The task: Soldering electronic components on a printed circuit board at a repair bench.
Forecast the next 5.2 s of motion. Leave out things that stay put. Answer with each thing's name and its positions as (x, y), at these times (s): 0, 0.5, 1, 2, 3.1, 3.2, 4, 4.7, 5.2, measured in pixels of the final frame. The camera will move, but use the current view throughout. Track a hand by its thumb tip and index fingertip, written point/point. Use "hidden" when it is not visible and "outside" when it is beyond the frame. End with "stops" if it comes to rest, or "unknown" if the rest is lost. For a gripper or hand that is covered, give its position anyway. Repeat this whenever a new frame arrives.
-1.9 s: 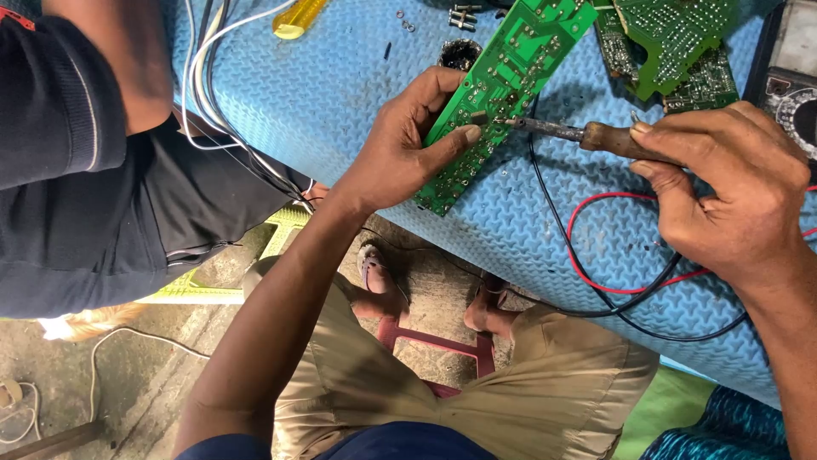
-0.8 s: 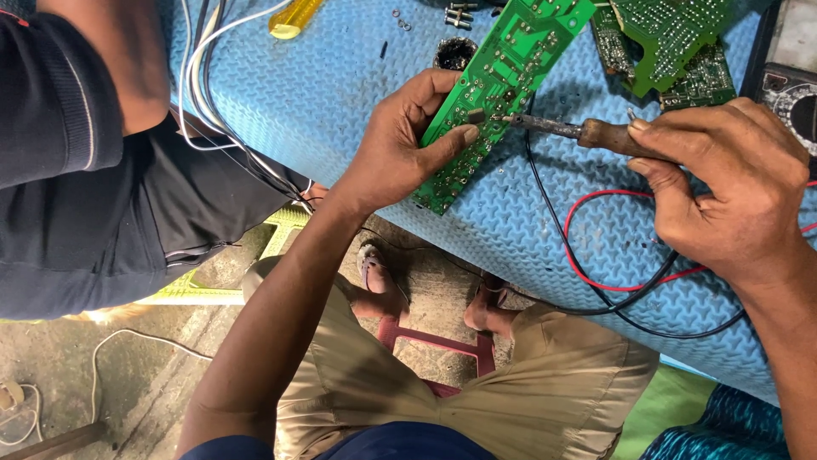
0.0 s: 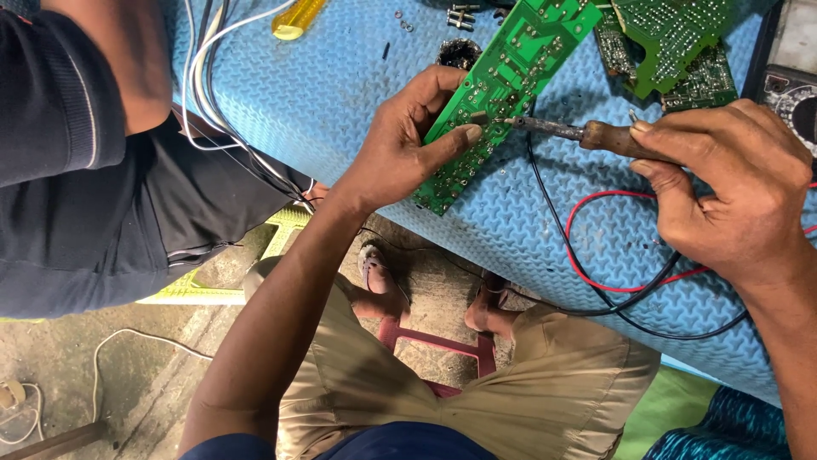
long green circuit board: (503, 100) (504, 99) (500, 98) (499, 96) (502, 85) (499, 81) (423, 53) (424, 53) (448, 58)
wooden-handled soldering iron: (603, 137) (603, 136) (603, 134) (605, 132) (612, 127) (623, 114) (580, 69) (525, 54) (616, 48)
left hand: (480, 129)/(486, 95) (479, 131)/(485, 89) (478, 130)/(484, 89) (476, 128)/(483, 91) (467, 116)/(482, 77) (463, 112)/(478, 76) (401, 82)/(406, 45) (395, 84)/(408, 47) (418, 100)/(424, 55)
right hand: (647, 143)/(641, 137) (643, 141)/(639, 133) (644, 142)/(641, 131) (649, 139)/(644, 129) (651, 138)/(650, 125) (656, 136)/(663, 119) (656, 85)/(613, 72) (558, 46)/(535, 52) (664, 59)/(652, 41)

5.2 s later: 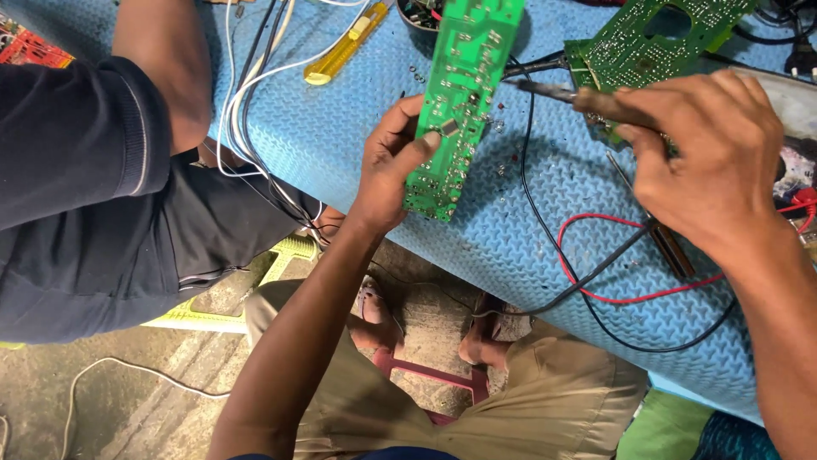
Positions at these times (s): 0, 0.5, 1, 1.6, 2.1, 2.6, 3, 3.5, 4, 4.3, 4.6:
long green circuit board: (460, 105) (498, 115) (498, 114) (498, 119) (498, 121) (497, 121) (498, 121) (498, 122) stops
wooden-handled soldering iron: (595, 102) (622, 137) (659, 138) (590, 174) (585, 175) stops
left hand: (434, 137)/(440, 102) (466, 152)/(477, 116) (470, 158)/(479, 115) (473, 162)/(484, 112) (474, 159)/(482, 110) (474, 159)/(482, 111) (474, 157)/(484, 112) (474, 159)/(484, 112) (473, 161)/(484, 113) (472, 162)/(484, 114) (466, 165)/(483, 115)
right hand: (633, 112)/(623, 97) (653, 155)/(654, 136) (682, 162)/(694, 141) (620, 185)/(621, 175) (612, 185)/(616, 176) (610, 183)/(612, 173) (611, 180)/(611, 171) (609, 183)/(607, 172) (609, 182)/(609, 173) (617, 177)/(612, 172) (618, 172)/(613, 172)

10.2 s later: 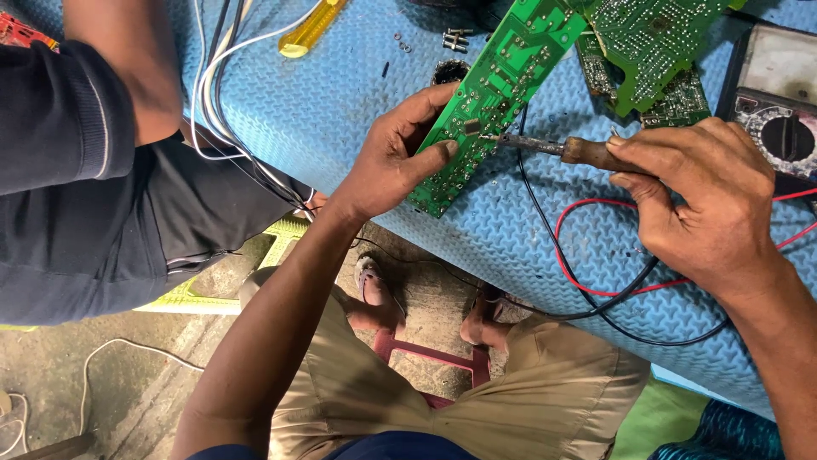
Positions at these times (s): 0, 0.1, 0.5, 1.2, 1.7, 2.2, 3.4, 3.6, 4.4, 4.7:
left hand: (454, 144)/(472, 89) (453, 146)/(472, 88) (453, 145)/(471, 89) (456, 143)/(472, 89) (456, 142)/(472, 89) (459, 143)/(473, 99) (460, 141)/(465, 121) stops

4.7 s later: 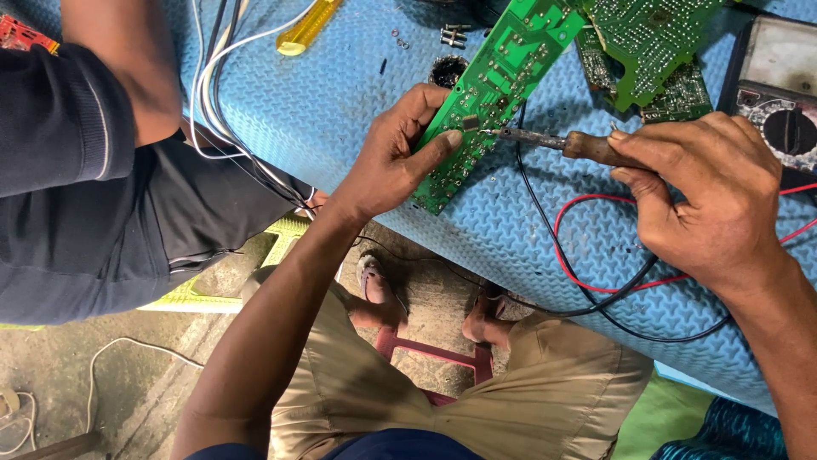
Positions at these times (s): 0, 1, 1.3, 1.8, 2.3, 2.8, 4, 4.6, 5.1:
left hand: (459, 133)/(464, 113) (459, 131)/(466, 113) (462, 135)/(466, 117) (462, 135)/(468, 110) (462, 137)/(468, 105) (460, 134)/(466, 111) (458, 134)/(465, 109) (459, 132)/(465, 111) (449, 120)/(458, 98)

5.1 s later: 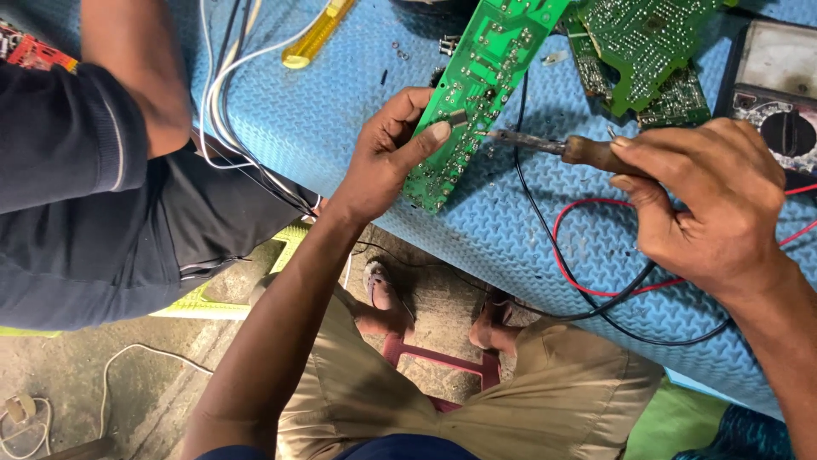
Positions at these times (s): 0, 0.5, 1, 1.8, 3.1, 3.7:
long green circuit board: (479, 93) (421, 74) (400, 73) (471, 99) (486, 113) (488, 116)
wooden-handled soldering iron: (583, 152) (608, 134) (607, 138) (590, 151) (578, 169) (578, 170)
left hand: (446, 128)/(455, 107) (401, 108)/(420, 74) (381, 109)/(402, 79) (437, 147)/(447, 115) (452, 168)/(462, 123) (453, 167)/(462, 121)
right hand: (622, 159)/(619, 151) (640, 152)/(651, 133) (643, 156)/(647, 141) (625, 166)/(627, 149) (604, 184)/(603, 168) (607, 182)/(602, 167)

